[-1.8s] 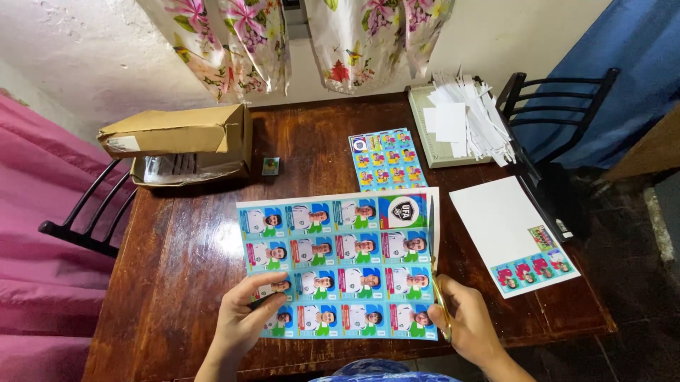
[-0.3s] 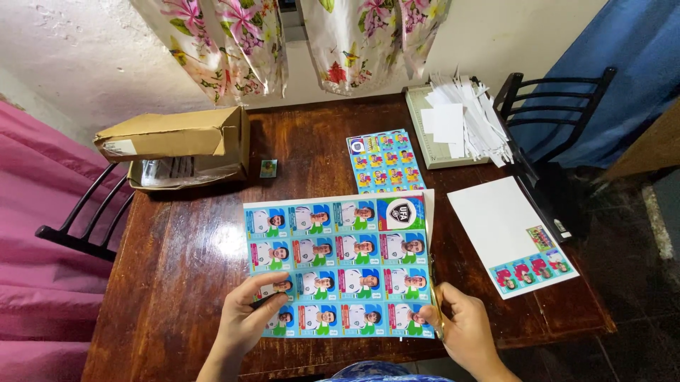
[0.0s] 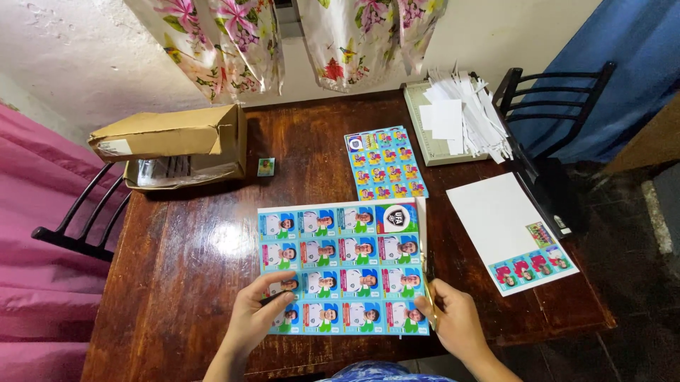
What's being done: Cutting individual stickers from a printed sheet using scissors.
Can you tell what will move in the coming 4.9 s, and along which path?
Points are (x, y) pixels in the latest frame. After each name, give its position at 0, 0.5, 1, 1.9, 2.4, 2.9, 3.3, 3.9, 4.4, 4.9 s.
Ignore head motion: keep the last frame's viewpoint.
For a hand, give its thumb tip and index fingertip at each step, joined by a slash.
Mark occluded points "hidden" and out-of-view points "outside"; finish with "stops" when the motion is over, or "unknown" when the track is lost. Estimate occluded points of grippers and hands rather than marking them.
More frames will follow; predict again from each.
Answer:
gold-handled scissors: (425, 274) (438, 227) (467, 181) (418, 280) (419, 274) (419, 275) (419, 275) (418, 275) stops
blue sticker sheet of white-shirted players: (344, 268) (324, 260) (370, 234) (307, 157) (311, 158) (313, 160) (312, 160) (308, 164) (305, 167) (302, 168)
left hand: (291, 297)/(292, 276) (279, 280)/(287, 267) (244, 242)/(252, 233) (286, 239)/(280, 215) (290, 245)/(281, 220) (291, 247)/(284, 222) (292, 248)/(283, 223) (290, 251)/(281, 227) stops
right hand: (413, 297)/(424, 307) (418, 264)/(431, 246) (433, 237)/(439, 215) (425, 326)/(417, 310) (425, 320)/(418, 314) (425, 324)/(417, 313) (425, 323)/(417, 313) (422, 327)/(419, 319) (413, 322)/(421, 321) (410, 320)/(421, 322)

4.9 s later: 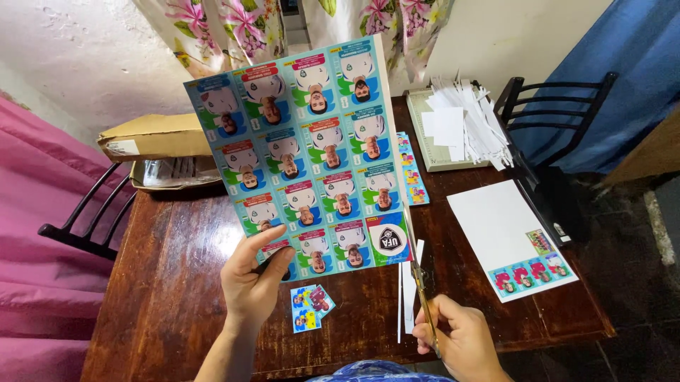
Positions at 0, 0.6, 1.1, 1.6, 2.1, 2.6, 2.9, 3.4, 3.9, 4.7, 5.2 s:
blue sticker sheet of white-shirted players: (308, 172) (333, 204) (327, 213) (327, 214) (329, 214) (343, 238) (346, 247) (343, 245) (343, 247) (330, 268) (348, 281)
left hand: (291, 254)/(284, 230) (301, 274)/(298, 250) (298, 286)/(295, 262) (298, 286)/(297, 262) (300, 286)/(297, 262) (306, 303)/(305, 279) (310, 315)/(309, 290) (309, 313)/(307, 288) (308, 316)/(307, 290) (288, 290)/(284, 255) (306, 295)/(305, 262)
right hand: (411, 325)/(422, 327) (421, 320)/(406, 306) (418, 325)/(411, 312) (416, 324)/(418, 322) (409, 319)/(419, 324) (423, 316)/(409, 301) (426, 313)/(408, 289) (421, 315)/(412, 301) (416, 313)/(420, 311) (409, 325)/(422, 324) (416, 306)/(409, 285)

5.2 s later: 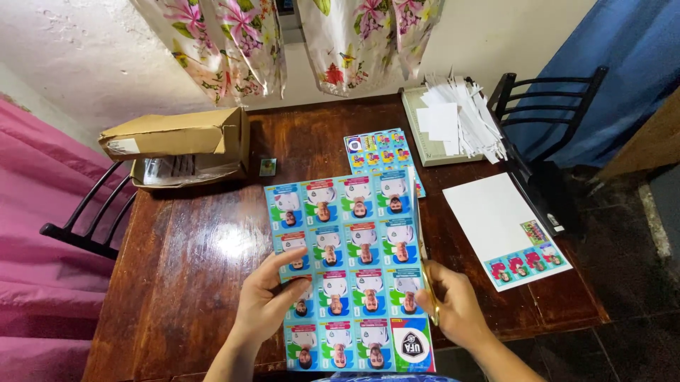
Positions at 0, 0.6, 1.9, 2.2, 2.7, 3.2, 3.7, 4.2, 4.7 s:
gold-handled scissors: (424, 262) (427, 261) (411, 267) (412, 258) (412, 199) (399, 241) (452, 180) (407, 185) (497, 245)
blue sticker sheet of white-shirted players: (347, 270) (355, 262) (360, 272) (346, 274) (349, 265) (344, 289) (401, 157) (384, 159) (388, 155)
left hand: (306, 284)/(305, 252) (312, 276)/(312, 246) (328, 282)/(328, 258) (320, 283)/(320, 260) (329, 247)/(335, 237) (323, 277)/(322, 272) (245, 331)/(243, 326) (259, 349)/(257, 344) (288, 318)/(287, 311)
right hand: (414, 292)/(407, 273) (414, 281)/(418, 283) (402, 276)/(406, 287) (407, 275)/(416, 285) (412, 233)/(417, 226) (397, 271)/(404, 264) (421, 192)/(432, 193) (390, 194)/(396, 195) (483, 271)/(516, 258)

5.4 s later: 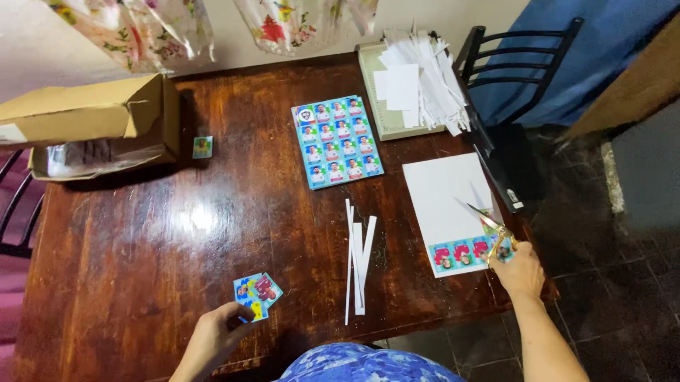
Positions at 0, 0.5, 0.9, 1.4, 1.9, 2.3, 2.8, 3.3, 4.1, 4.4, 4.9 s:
gold-handled scissors: (499, 229) (468, 287) (508, 302) (516, 289) (482, 281) (488, 275) (555, 287) (509, 230) (530, 241) (446, 298) (360, 292)
white sheet with red-shirted player stickers: (457, 213) (431, 252) (435, 256) (427, 250) (419, 241) (424, 244) (457, 232) (360, 225) (321, 208) (280, 180) (253, 167)
left hand: (251, 325)/(249, 316) (379, 319)/(392, 296) (391, 334)/(410, 321) (432, 326)/(433, 286) (439, 309)/(437, 282) (437, 301)/(441, 283) (432, 260)/(436, 256) (268, 265)/(275, 268) (264, 270)/(259, 248) (227, 251)/(215, 231) (204, 251)/(185, 227)
right hand: (483, 257)/(517, 249) (454, 311)/(479, 305) (480, 310)/(491, 316) (478, 297)/(490, 303) (446, 293)/(459, 293) (450, 290)/(464, 289) (512, 290)/(525, 298) (449, 252)/(467, 246) (448, 249)/(475, 252) (426, 334)/(434, 309) (363, 351)/(379, 335)

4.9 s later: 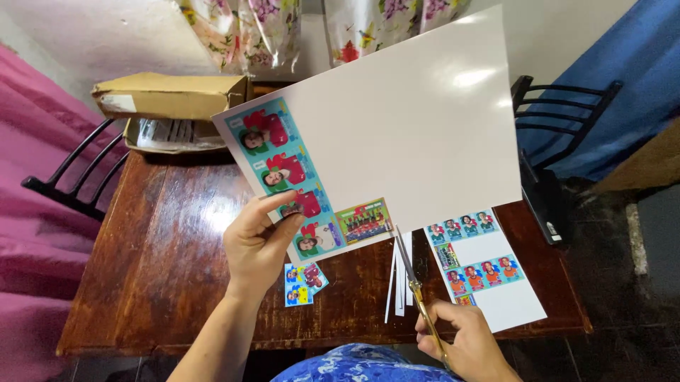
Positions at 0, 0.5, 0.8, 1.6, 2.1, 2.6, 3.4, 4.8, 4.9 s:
white sheet with red-shirted player stickers: (388, 149) (392, 153) (396, 154) (400, 157) (401, 159) (401, 159) (400, 156) (408, 163) (408, 163)
left hand: (300, 220)/(292, 196) (307, 228)/(300, 204) (311, 230)/(305, 204) (312, 233)/(307, 209) (312, 235)/(306, 211) (312, 234)/(306, 209) (310, 233)/(306, 210) (316, 236)/(312, 212) (316, 237)/(311, 211)

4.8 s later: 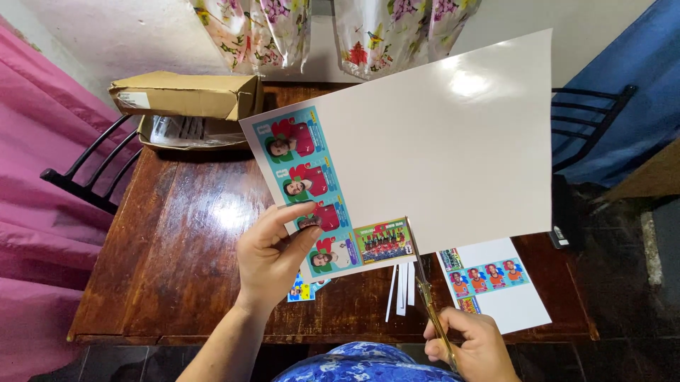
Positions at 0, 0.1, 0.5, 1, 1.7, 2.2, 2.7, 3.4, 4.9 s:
gold-handled scissors: (423, 284) (423, 284) (423, 285) (399, 281) (396, 274) (397, 275) (399, 276) (397, 275) (401, 291)
white sheet with red-shirted player stickers: (412, 161) (412, 161) (410, 160) (416, 125) (421, 123) (423, 123) (428, 124) (440, 122) (455, 189)
left hand: (318, 233)/(315, 209) (319, 233)/(314, 208) (317, 233)/(313, 208) (332, 213)/(324, 187) (334, 214)/(325, 187) (335, 215)/(327, 188) (336, 217)/(328, 190) (337, 219)/(328, 192) (348, 238)/(346, 203)
right hand: (422, 343)/(433, 335) (421, 343)/(433, 335) (423, 341)/(437, 335) (409, 335)/(418, 327) (403, 333)/(411, 323) (405, 334)/(411, 324) (403, 337)/(414, 325) (394, 337)/(418, 326) (394, 336)/(406, 316)

